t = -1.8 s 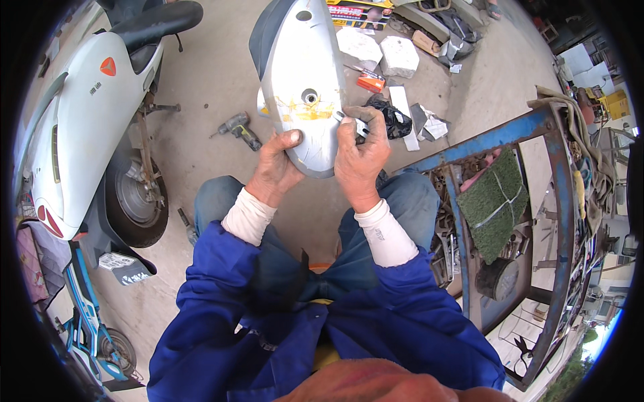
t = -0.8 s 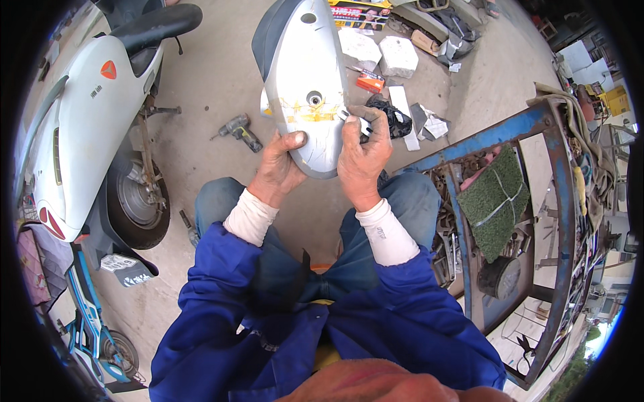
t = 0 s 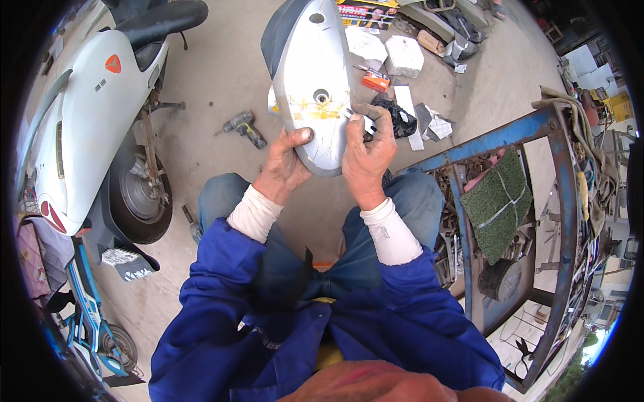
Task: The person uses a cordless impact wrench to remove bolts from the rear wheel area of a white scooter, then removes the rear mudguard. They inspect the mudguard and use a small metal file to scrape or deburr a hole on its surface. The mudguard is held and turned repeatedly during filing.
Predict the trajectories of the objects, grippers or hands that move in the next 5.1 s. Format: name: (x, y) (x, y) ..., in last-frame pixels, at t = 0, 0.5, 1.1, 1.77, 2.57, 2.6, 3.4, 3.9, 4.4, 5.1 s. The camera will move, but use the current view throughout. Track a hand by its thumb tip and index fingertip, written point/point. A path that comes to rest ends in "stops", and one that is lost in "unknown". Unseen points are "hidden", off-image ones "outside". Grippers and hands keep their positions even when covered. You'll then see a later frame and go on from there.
small metal scraping tool: (361, 120) (364, 121) (361, 123) (356, 123) (361, 122) (365, 120) (368, 118) (363, 120) (361, 121) (367, 132)
right hand: (352, 119)/(353, 111) (355, 118)/(356, 110) (353, 122)/(355, 113) (351, 121)/(351, 113) (355, 118)/(354, 111) (357, 117)/(358, 110) (359, 114)/(360, 107) (355, 116)/(355, 108) (353, 117)/(354, 109) (370, 112)/(356, 106)

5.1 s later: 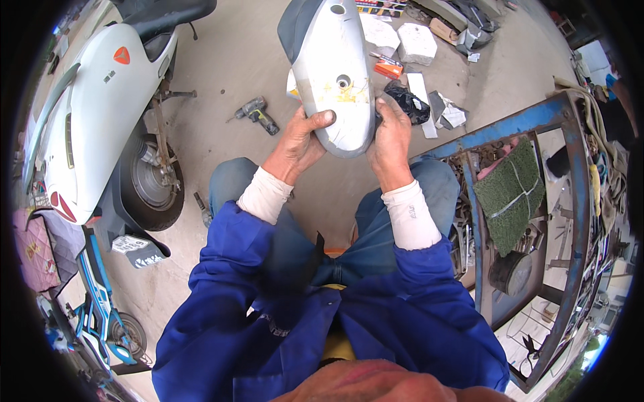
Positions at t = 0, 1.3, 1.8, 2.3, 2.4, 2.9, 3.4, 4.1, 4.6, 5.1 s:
silver and grey mudguard: (330, 68) (311, 90) (312, 89) (297, 92) (297, 94) (308, 93) (276, 86) (254, 93) (266, 99) (309, 102)
small metal scraping tool: (379, 117) (388, 108) (387, 108) (519, 120) (570, 155) hidden hidden hidden hidden hidden
left hand: (330, 113)/(339, 90) (259, 76)/(274, 71) (259, 79)/(272, 70) (246, 84)/(261, 74) (246, 84)/(259, 74) (254, 90)/(272, 72) (234, 118)/(231, 94) (218, 131)/(237, 112) (254, 157)/(258, 119) (279, 126)/(298, 116)
right hand: (382, 97)/(368, 91) (366, 94)/(365, 100) (365, 98)/(367, 100) (517, 123)/(522, 111) (572, 150)/(580, 138) (414, 147)/(433, 117) (343, 102)/(352, 96) (300, 97)/(283, 99) (316, 103)/(297, 97) (349, 105)/(323, 104)

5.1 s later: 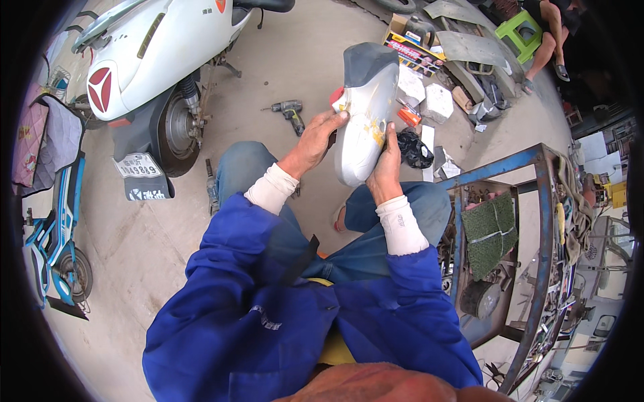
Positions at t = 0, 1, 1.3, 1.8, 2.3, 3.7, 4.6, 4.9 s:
silver and grey mudguard: (366, 111) (373, 111) (372, 110) (370, 110) (375, 114) (389, 117) (387, 115) (377, 104)
left hand: (345, 116)/(355, 117) (342, 105)/(348, 113) (338, 101)/(348, 110) (335, 99)/(347, 112) (344, 104)/(348, 115) (369, 142)/(364, 121) (365, 140)/(362, 119) (355, 130)/(353, 112)
right hand: (392, 124)/(371, 118) (392, 128)/(376, 125) (388, 127)/(376, 124) (385, 125)/(375, 125) (397, 123)/(385, 120) (405, 122)/(394, 121) (405, 124)/(393, 120) (394, 121)/(393, 120)

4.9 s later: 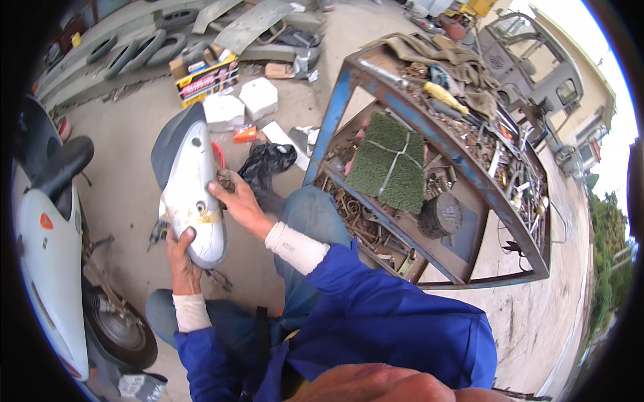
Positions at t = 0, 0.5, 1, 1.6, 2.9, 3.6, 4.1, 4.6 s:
silver and grey mudguard: (191, 183) (187, 177) (203, 169) (255, 192) (309, 220) stops
small metal scraping tool: hidden hidden (439, 81) (390, 148) (340, 225) (331, 224) stops
left hand: (192, 228)/(185, 205) (182, 219)/(177, 198) (196, 210)/(196, 185) (221, 241)/(231, 202) (273, 242)/(281, 218) (275, 236)/(282, 219) stops
right hand: (214, 182)/(219, 174) (380, 153)/(381, 139) (434, 106)/(435, 95) (396, 151)/(395, 146) (334, 227)/(342, 217) (325, 227)/(330, 220) stops

